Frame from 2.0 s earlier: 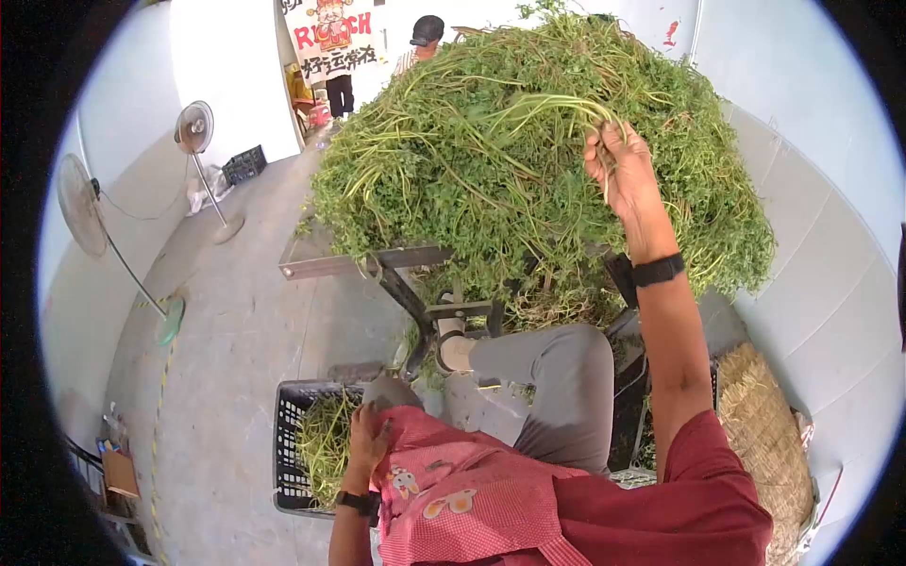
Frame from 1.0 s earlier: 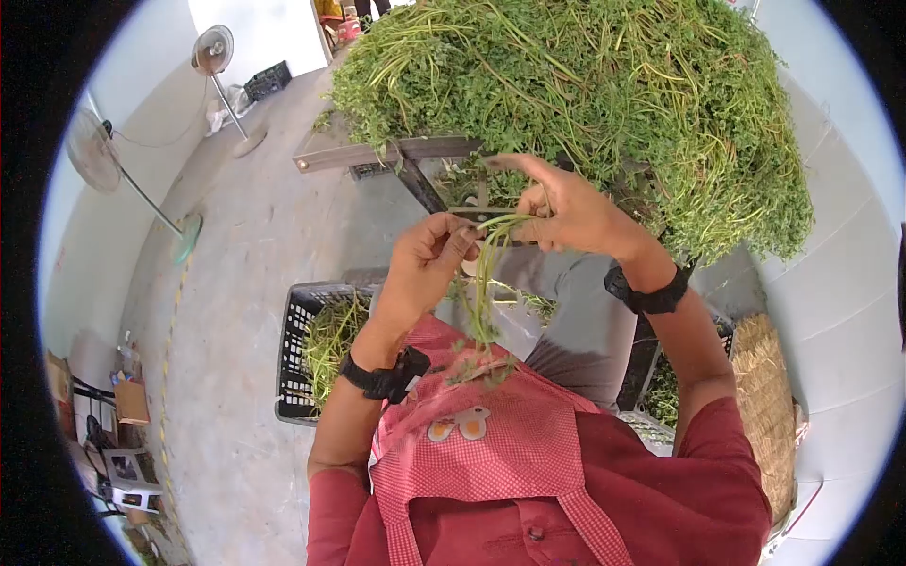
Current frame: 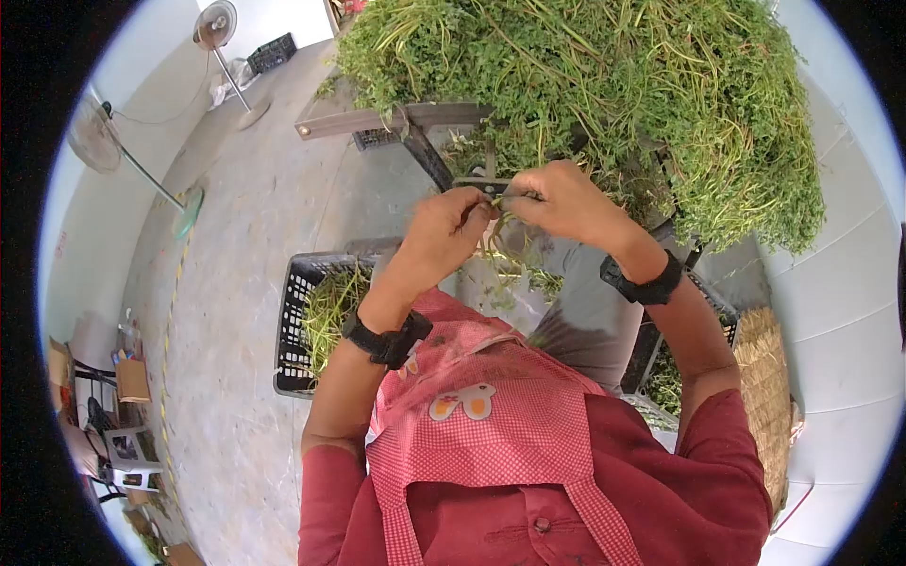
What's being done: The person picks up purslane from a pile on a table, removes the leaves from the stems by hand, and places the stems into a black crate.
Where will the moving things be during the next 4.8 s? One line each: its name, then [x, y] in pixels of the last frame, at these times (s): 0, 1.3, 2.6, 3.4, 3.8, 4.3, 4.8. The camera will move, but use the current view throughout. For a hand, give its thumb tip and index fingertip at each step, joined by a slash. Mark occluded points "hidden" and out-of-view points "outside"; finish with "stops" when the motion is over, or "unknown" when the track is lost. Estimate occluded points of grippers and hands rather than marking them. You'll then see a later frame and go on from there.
bunch of purslane stems: [494, 226] [501, 255] [465, 244] [454, 260] [466, 259] [450, 254] [443, 250]
left hand: [485, 209]/[486, 207] [504, 260]/[501, 263] [433, 208]/[452, 211] [429, 224]/[448, 232] [452, 232]/[469, 240] [419, 223]/[439, 229] [404, 220]/[421, 224]
right hand: [514, 206]/[514, 200] [519, 257]/[534, 246] [466, 268]/[472, 280] [474, 268]/[469, 269] [486, 246]/[489, 246] [511, 239]/[502, 237] [504, 295]/[498, 288]

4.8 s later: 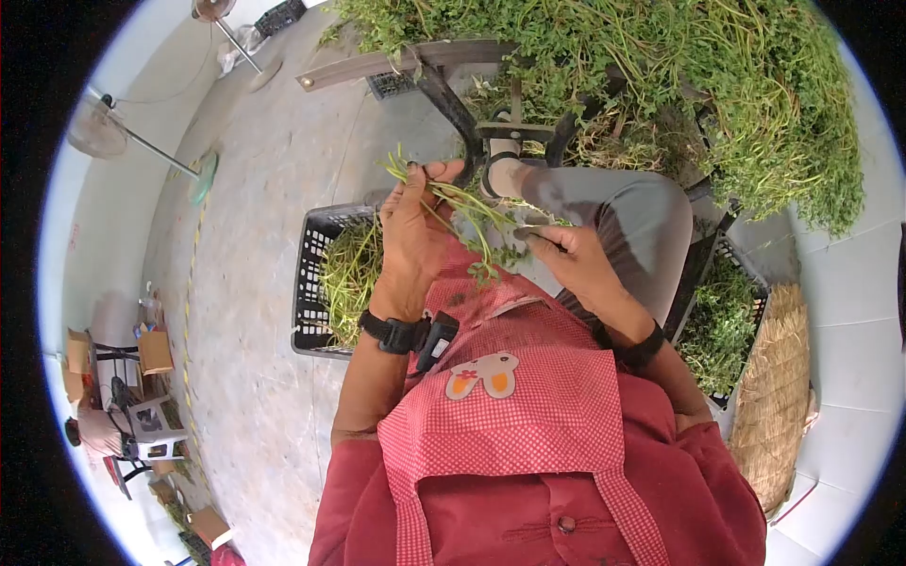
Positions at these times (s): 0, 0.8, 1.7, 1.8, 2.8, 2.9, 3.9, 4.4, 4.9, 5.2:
bunch of purslane stems: [460, 201] [479, 203] [469, 212] [465, 206] [454, 200] [455, 201] [439, 205] [450, 213] [417, 216] [416, 211]
handful of purslane leaves: hidden hidden [538, 240] [555, 227] hidden hidden hidden hidden [567, 224] [536, 264]
left hand: [414, 169]/[434, 172] [442, 175]/[464, 178] [428, 177]/[450, 180] [429, 176]/[449, 178] [423, 174]/[446, 174] [425, 174]/[446, 172] [394, 182]/[417, 176] [409, 188]/[432, 184] [374, 178]/[391, 174] [374, 178]/[390, 172]
right hand: [529, 252]/[523, 244] [525, 214]/[520, 217] [539, 219]/[534, 222] [562, 207]/[551, 215] [496, 234]/[491, 245] [492, 242]/[495, 247] [490, 252]/[489, 230] [481, 243]/[488, 230] [562, 181]/[558, 194] [504, 226]/[502, 232]

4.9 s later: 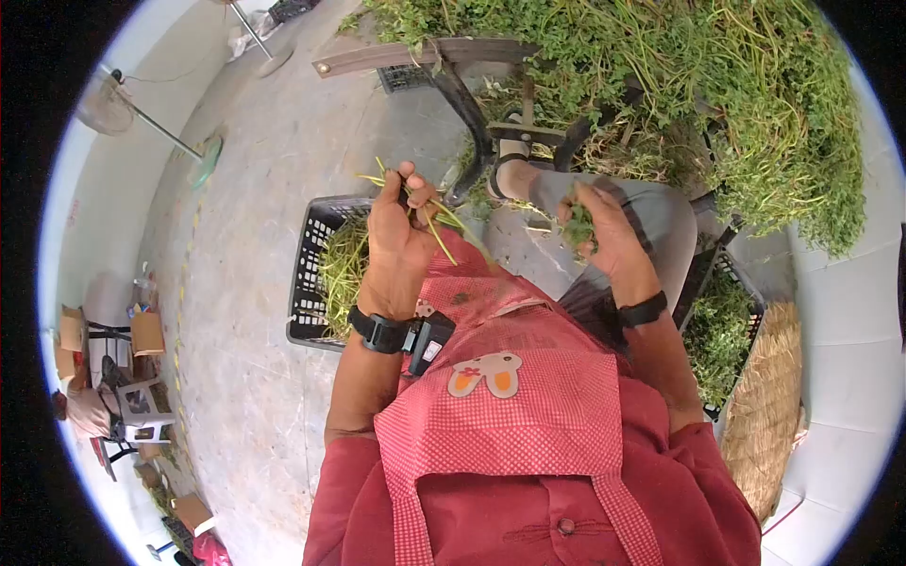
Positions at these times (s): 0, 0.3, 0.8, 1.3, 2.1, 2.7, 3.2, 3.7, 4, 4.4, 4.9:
bunch of purslane stems: [429, 209] [428, 205] [411, 189] [426, 193] hidden hidden hidden hidden hidden hidden hidden
handful of purslane leaves: [578, 228] [546, 266] [535, 298] [537, 244] [561, 239] [571, 232] hidden hidden hidden hidden hidden
left hand: [388, 168]/[406, 166] [388, 169]/[405, 164] [381, 160]/[398, 155] [408, 165]/[422, 153] [322, 220]/[296, 213] [511, 243]/[522, 215] [455, 278]/[443, 244] [486, 257]/[482, 225] [499, 220]/[496, 197] [557, 179]/[556, 169] [586, 152]/[577, 153]
right hand: [575, 185]/[571, 198] [517, 226]/[514, 232] [497, 270]/[497, 279] [534, 211]/[529, 211] [562, 203]/[553, 210] [612, 201]/[605, 194] [782, 295]/[773, 300] [645, 239]/[645, 231] [648, 244]/[650, 236] [661, 269]/[663, 263] [656, 274]/[657, 270]

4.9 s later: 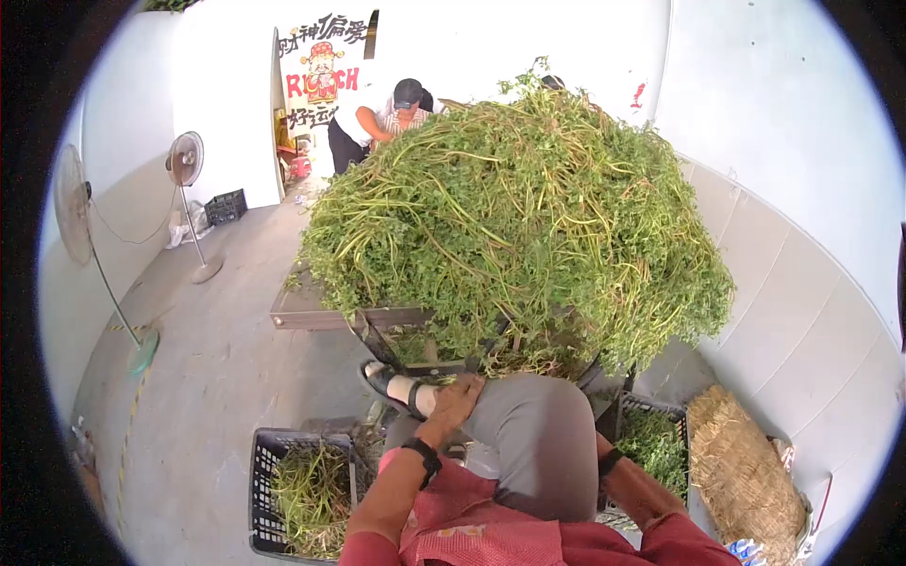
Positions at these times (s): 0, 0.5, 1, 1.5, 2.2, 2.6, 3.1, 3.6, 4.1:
thick bare green purslane stem: [469, 221] [469, 221] [469, 221] [469, 221] [579, 220] [504, 246] [376, 369] [324, 429] hidden
slender green purslane stem: hidden hidden hidden hidden [453, 213] [453, 213] [453, 213] [453, 213] [485, 206]
left hand: [480, 380]/[475, 379] [440, 397]/[435, 398] [414, 416]/[412, 410] [411, 421]/[408, 411] [409, 434]/[410, 421] [411, 420]/[412, 412] [406, 396]/[398, 366] [316, 447]/[315, 447] [321, 480]/[310, 471]
right hand: [564, 441]/[565, 437] [526, 447]/[526, 444] [493, 398]/[492, 397] [481, 242]/[489, 232] [555, 213]/[548, 220] [497, 228]/[487, 236] [410, 351]/[403, 358] [435, 289]/[438, 287] [495, 235]/[498, 243]

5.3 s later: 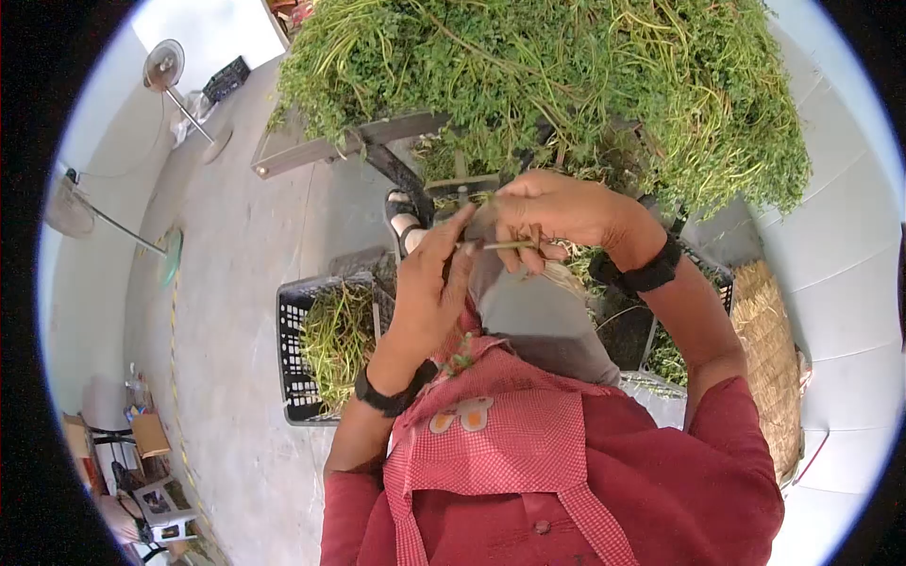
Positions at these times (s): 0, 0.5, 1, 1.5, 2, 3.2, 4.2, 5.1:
slender green purslane stem: [488, 246] [480, 276] [378, 232] [405, 267] [411, 274] [397, 294] [371, 294] [365, 285]
small clump of purslane leaves: hidden hidden hidden hidden hidden [479, 297] [501, 270] hidden
left hand: [475, 253]/[466, 204] [482, 283]/[484, 270] [391, 232]/[407, 223] [350, 226]/[362, 214] [387, 252]/[408, 242] [349, 249]/[373, 241] [318, 255]/[343, 244] [316, 264]/[340, 253]
right hand: [492, 204]/[490, 242] [512, 245]/[501, 254] [595, 174]/[601, 154] [453, 303]/[439, 279] [449, 306]/[459, 318] [463, 281]/[465, 293] [507, 252]/[501, 264] [483, 318]/[491, 308]

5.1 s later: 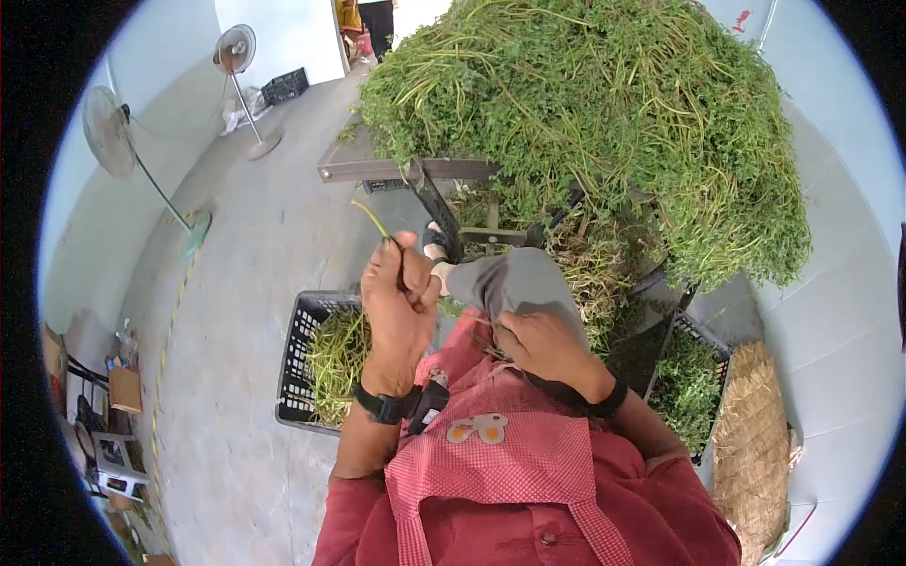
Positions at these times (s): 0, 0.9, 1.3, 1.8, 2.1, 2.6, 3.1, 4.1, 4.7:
slender green purslane stem: [418, 276] [391, 284] [383, 293] [384, 296] [390, 300] [456, 274] [428, 289] [410, 283] [387, 280]
long brownish branching purslane stem: hidden hidden [541, 119] [585, 132] [655, 120] [481, 276] [471, 294] [455, 293] [436, 288]
left hand: [388, 244]/[411, 240] [370, 262]/[389, 258] [369, 275]/[388, 273] [372, 282]/[388, 284] [385, 278]/[397, 301] [476, 263]/[487, 264] [430, 258]/[449, 264] [413, 263]/[434, 271] [391, 263]/[409, 274]
right hand: [504, 333]/[511, 328] [692, 281]/[693, 274] [565, 131]/[568, 127] [582, 134]/[588, 134] [654, 114]/[646, 113] [501, 306]/[507, 301] [513, 313]/[499, 326] [530, 331]/[525, 317] [535, 304]/[528, 312]

